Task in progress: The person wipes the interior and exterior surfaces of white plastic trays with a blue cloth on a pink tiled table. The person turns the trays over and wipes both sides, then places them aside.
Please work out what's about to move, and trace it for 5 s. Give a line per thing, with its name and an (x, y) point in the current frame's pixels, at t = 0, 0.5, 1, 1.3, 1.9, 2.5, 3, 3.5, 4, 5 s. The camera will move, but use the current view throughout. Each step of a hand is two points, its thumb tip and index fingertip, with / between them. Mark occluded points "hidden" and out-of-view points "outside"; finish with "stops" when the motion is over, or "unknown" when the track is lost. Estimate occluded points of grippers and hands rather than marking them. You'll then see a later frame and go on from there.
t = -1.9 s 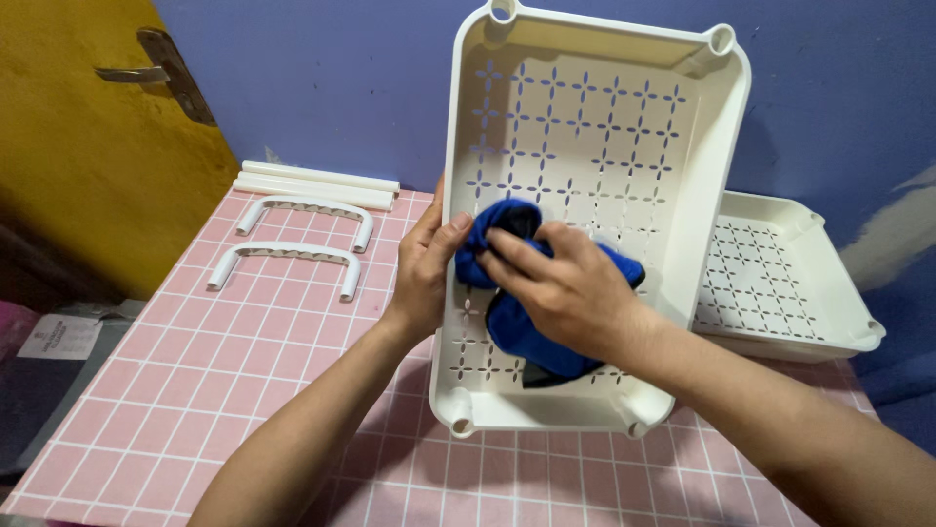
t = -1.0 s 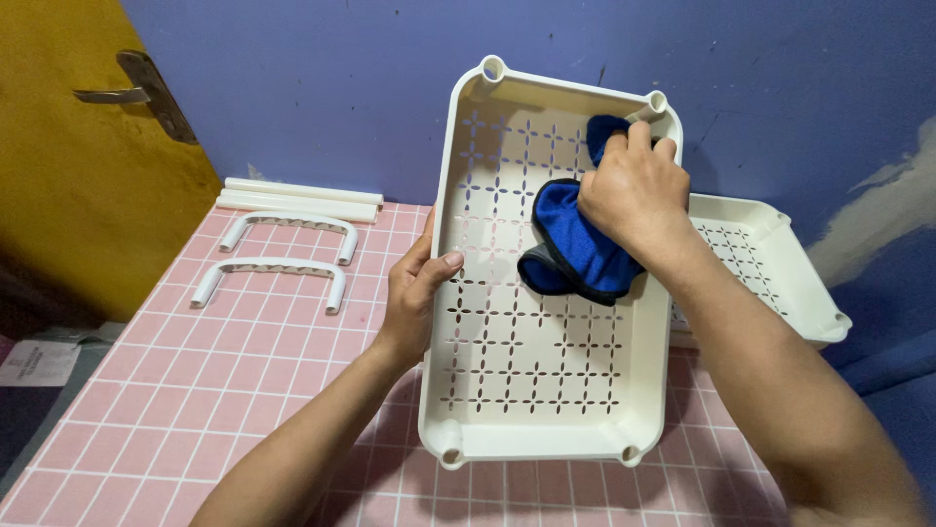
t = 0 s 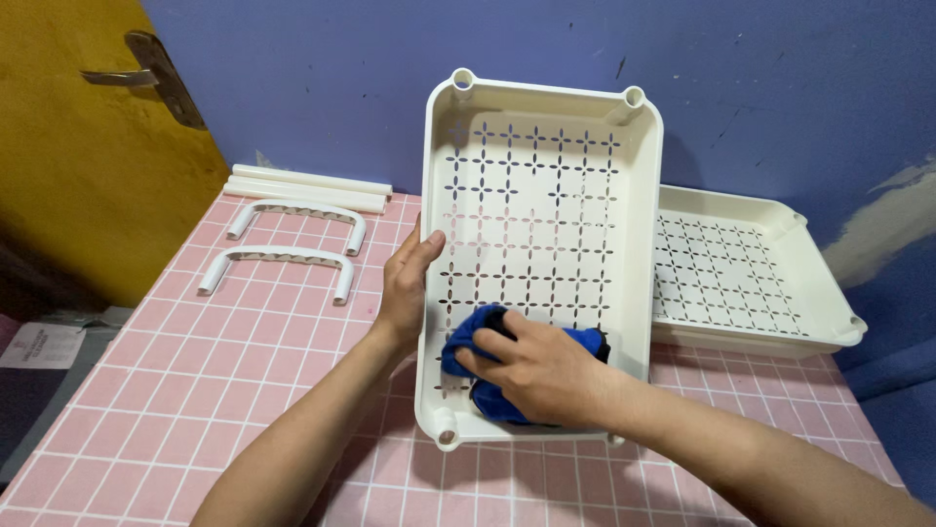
white perforated plastic tray: (537, 263) (512, 235) (520, 202) (635, 205) (550, 296) (562, 228) (600, 202) (585, 203) (591, 206) (622, 212)
blue cloth: (515, 369) (562, 445) (588, 382) (757, 442) (768, 353) (699, 286) (534, 304) (585, 283) (603, 283) (506, 231)
left hand: (438, 238)/(455, 212) (418, 203)/(426, 174) (373, 177)/(388, 133) (344, 132)/(347, 100) (401, 228)/(408, 229) (401, 168)/(413, 164) (416, 138)/(439, 135) (395, 141)/(421, 122) (398, 144)/(424, 124) (422, 150)/(443, 132)
right hand: (500, 378)/(460, 353) (558, 452)/(520, 389) (580, 374)/(612, 356) (798, 303)/(841, 288) (738, 302)/(739, 302) (761, 227)/(787, 200) (512, 274)/(495, 225) (581, 233)/(597, 177) (608, 223)/(616, 169) (518, 152)/(536, 70)

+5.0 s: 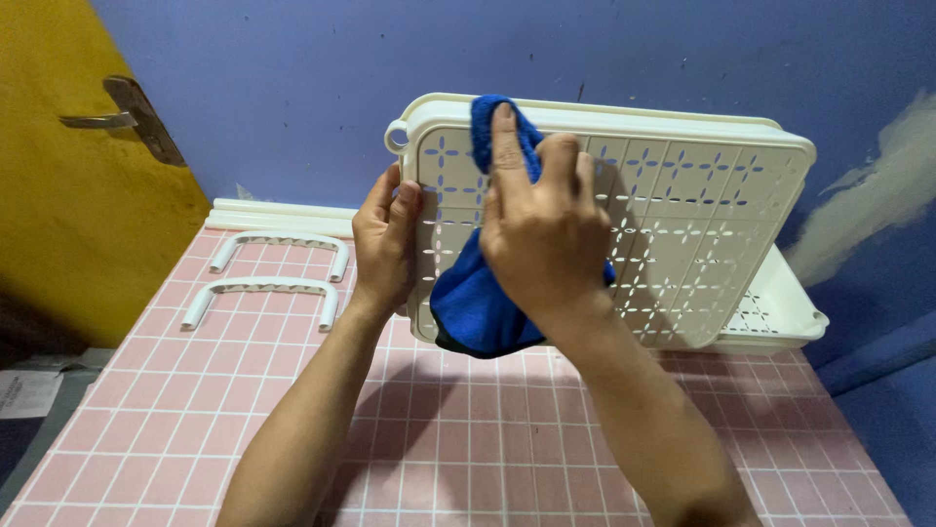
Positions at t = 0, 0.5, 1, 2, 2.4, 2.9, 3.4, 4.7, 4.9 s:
white perforated plastic tray: (597, 231) (579, 231) (589, 225) (591, 228) (586, 230) (587, 233) (574, 229) (588, 238) (590, 237)
blue cloth: (490, 256) (710, 264) (537, 269) (490, 320) (505, 381) (505, 372) (560, 410) (546, 311) (538, 275)
left hand: (407, 185)/(426, 167) (391, 185)/(409, 166) (376, 181)/(424, 168) (374, 176)/(423, 174) (370, 177)/(414, 178) (376, 180)/(421, 184) (368, 175)/(417, 178) (397, 178)/(424, 179) (408, 182)/(423, 168)
right hand: (496, 183)/(506, 110) (785, 192)/(814, 145) (494, 182)/(469, 140) (451, 256)/(413, 218) (459, 343)/(414, 308) (459, 351)/(415, 317) (512, 379)/(474, 342) (530, 228)/(500, 180) (536, 191)/(516, 134)

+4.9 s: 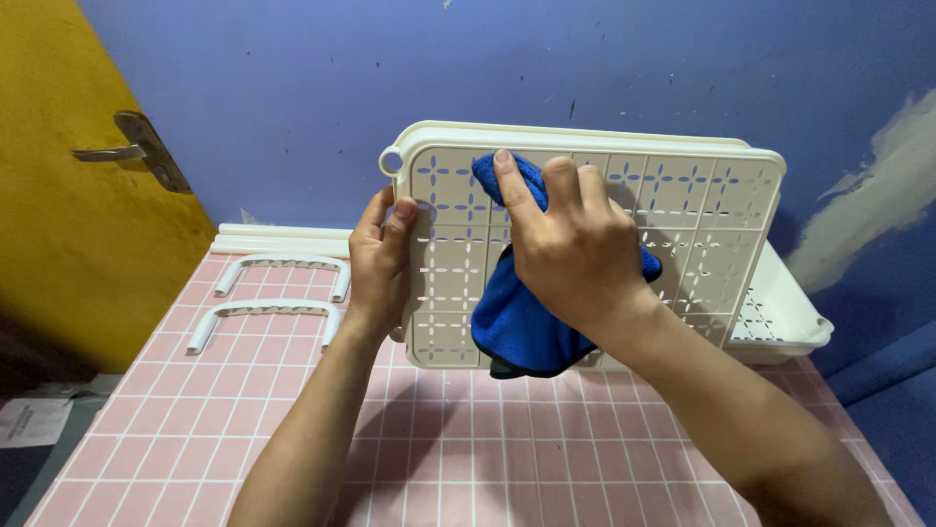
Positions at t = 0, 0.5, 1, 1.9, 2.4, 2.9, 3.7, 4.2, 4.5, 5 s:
white perforated plastic tray: (579, 249) (567, 252) (572, 256) (562, 249) (559, 232) (561, 223) (569, 226) (565, 231) (559, 229) (568, 231)
blue cloth: (529, 285) (651, 270) (564, 285) (580, 315) (585, 327) (591, 379) (525, 416) (566, 378) (565, 394) (571, 388)
left hand: (403, 202)/(417, 189) (401, 206)/(407, 186) (407, 210)/(415, 193) (392, 203)/(406, 192) (383, 189)/(396, 177) (384, 174)/(398, 158) (397, 177)/(415, 169) (393, 184)/(410, 173) stops
right hand: (524, 207)/(502, 155) (694, 188)/(704, 148) (592, 224)/(593, 173) (600, 248)/(598, 201) (613, 265)/(608, 221) (597, 323)/(587, 280) (507, 372)/(485, 334) (560, 335)/(534, 306) (555, 344)/(532, 317) (561, 338)/(539, 310)

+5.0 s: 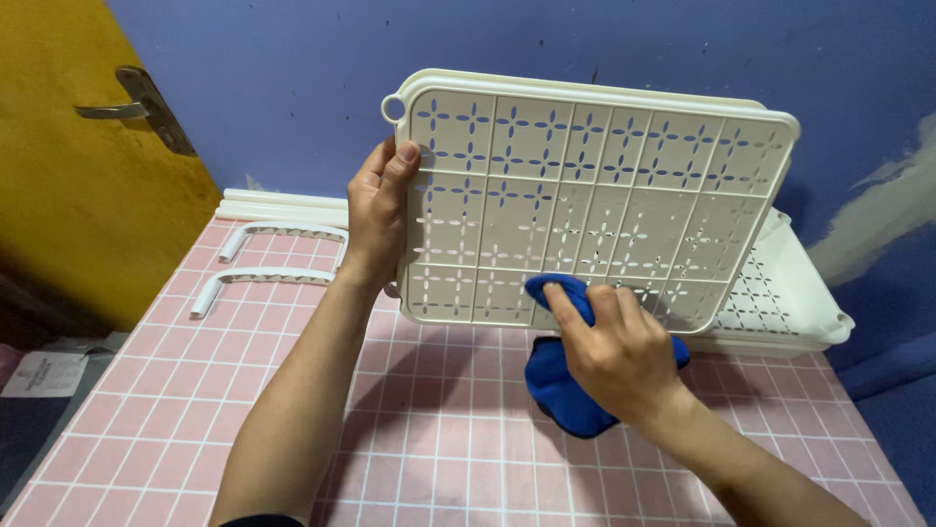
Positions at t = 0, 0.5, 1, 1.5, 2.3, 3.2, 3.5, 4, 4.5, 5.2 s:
white perforated plastic tray: (585, 205) (584, 206) (577, 209) (540, 207) (556, 217) (576, 196) (567, 200) (546, 193) (547, 238) (512, 201)
blue cloth: (578, 366) (555, 396) (570, 384) (638, 378) (679, 269) (489, 397) (496, 397) (646, 367) (679, 275) (698, 426)
left hand: (410, 147)/(424, 136) (411, 148)/(430, 145) (404, 154)/(419, 145) (359, 150)/(383, 146) (370, 157)/(391, 149) (388, 130)/(416, 141) (381, 137)/(409, 147) (348, 139)/(382, 143) (354, 172)/(383, 174) (322, 150)/(354, 150)
right hand: (571, 315)/(550, 285) (523, 355)/(505, 319) (564, 339)/(541, 305) (646, 330)/(648, 292) (733, 187)/(738, 158) (465, 345)/(457, 310) (492, 342)/(484, 311) (673, 310)/(677, 282) (733, 184)/(728, 166) (689, 344)/(677, 320)

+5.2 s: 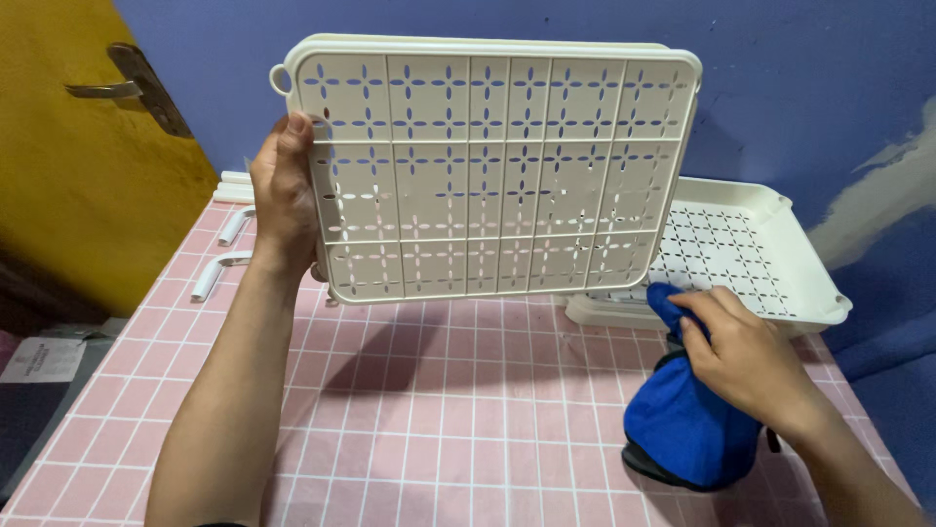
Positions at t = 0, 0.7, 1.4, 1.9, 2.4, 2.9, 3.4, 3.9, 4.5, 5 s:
white perforated plastic tray: (490, 173) (534, 175) (468, 303) (281, 361) (164, 405) (163, 420) (164, 407) (176, 403) stops
blue cloth: (690, 410) (737, 437) stops
white perforated plastic tray: (717, 256) (717, 256) (717, 256) (717, 256) (717, 256) (717, 256) (717, 256) (717, 256) (717, 256) (689, 255)
left hand: (293, 119)/(333, 120) (254, 181)/(295, 115) (308, 267)/(313, 188) (135, 339)/(150, 267) (26, 389)/(44, 326) (25, 397)/(51, 332) (49, 346)/(40, 298) (268, 311)/(251, 250) (566, 232)/(541, 224) (572, 226)/(549, 231)
right hand: (686, 326)/(675, 301) (791, 218)/(698, 222) (650, 283)/(656, 246) (463, 336)/(467, 286) (340, 387)/(346, 323) (336, 421)/(345, 346) (354, 398)/(367, 333) (446, 353)/(460, 285) (647, 293)/(647, 271) (620, 328)/(623, 304)

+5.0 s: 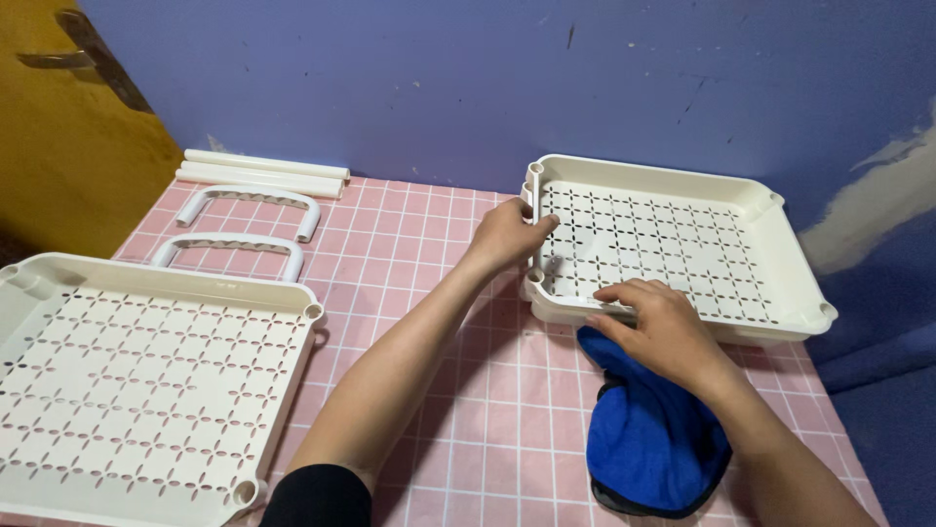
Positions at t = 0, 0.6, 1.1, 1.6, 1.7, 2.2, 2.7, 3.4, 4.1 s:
white perforated plastic tray: (665, 249) (696, 248) (691, 249) (693, 196) (692, 183) (665, 117) (663, 116) (670, 113) (600, 109)
small white spray bottle: hidden hidden (607, 299) (684, 209) (689, 201) (650, 195) (683, 205) (706, 212) (728, 207)
left hand: (555, 218)/(534, 222) (577, 227)/(546, 215) (569, 225)/(557, 210) (565, 164)/(556, 148) (550, 152)/(541, 134) (465, 110)/(447, 77) (455, 104)/(474, 91) (448, 97)/(470, 73) (412, 98)/(433, 75)
right hand: (597, 319)/(601, 296) (628, 299)/(624, 293) (633, 303)/(631, 298) (685, 228)/(683, 204) (684, 218)/(680, 194) (651, 182)/(626, 173) (715, 169)/(669, 196) (738, 176)/(698, 207) (758, 165)/(715, 204)

